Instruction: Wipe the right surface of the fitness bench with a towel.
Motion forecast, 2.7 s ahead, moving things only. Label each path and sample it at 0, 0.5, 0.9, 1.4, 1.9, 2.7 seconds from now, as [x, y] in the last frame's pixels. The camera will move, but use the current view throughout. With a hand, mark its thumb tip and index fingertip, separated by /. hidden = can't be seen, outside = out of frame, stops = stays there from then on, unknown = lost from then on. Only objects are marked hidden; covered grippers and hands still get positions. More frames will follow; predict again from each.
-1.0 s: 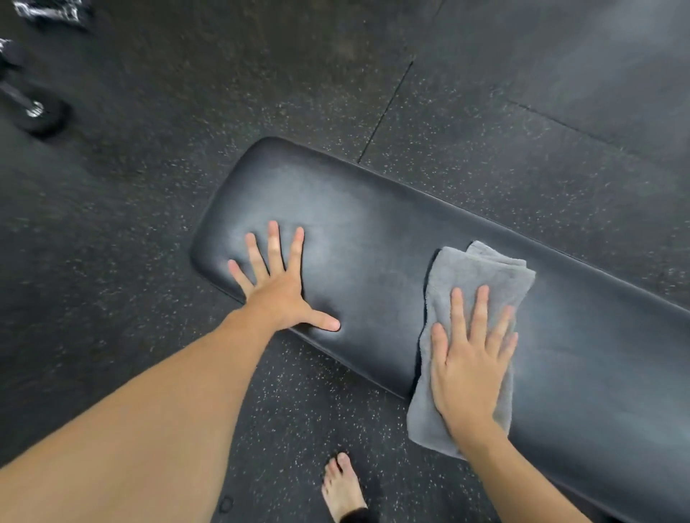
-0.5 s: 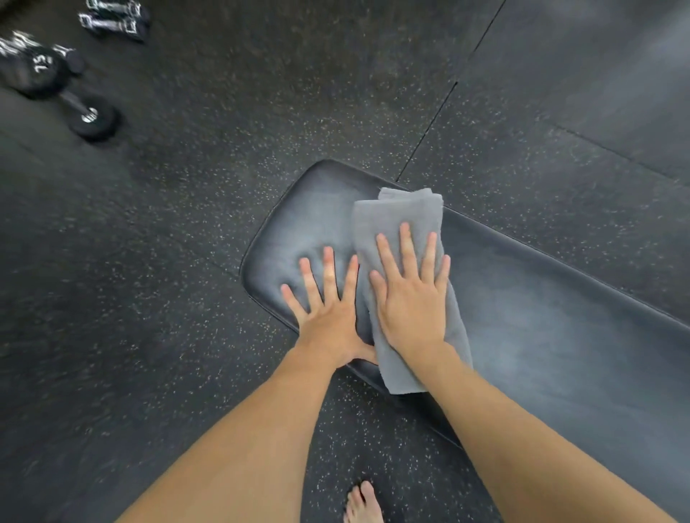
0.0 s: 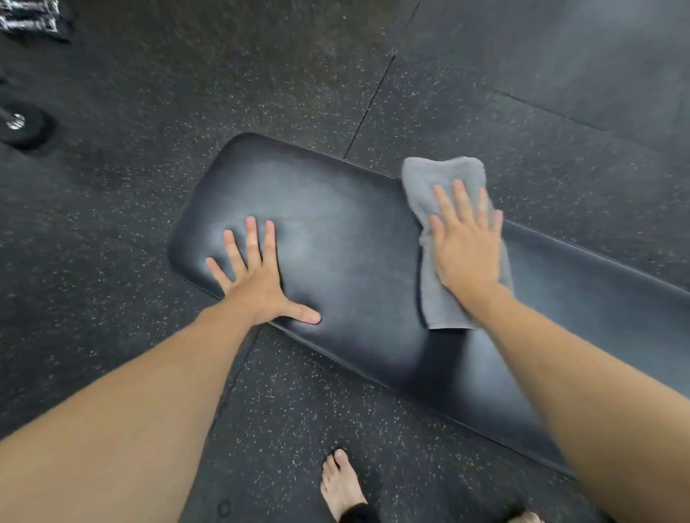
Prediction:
gray folded towel: [457, 244] [522, 372] outside outside outside outside
left hand: [324, 324]/[269, 220] [412, 330]/[427, 266] [613, 431]/[553, 305] [642, 445]/[567, 311] [640, 447]/[573, 312] [622, 439]/[567, 309]
right hand: [440, 220]/[445, 193] [501, 355]/[500, 318] outside outside outside outside

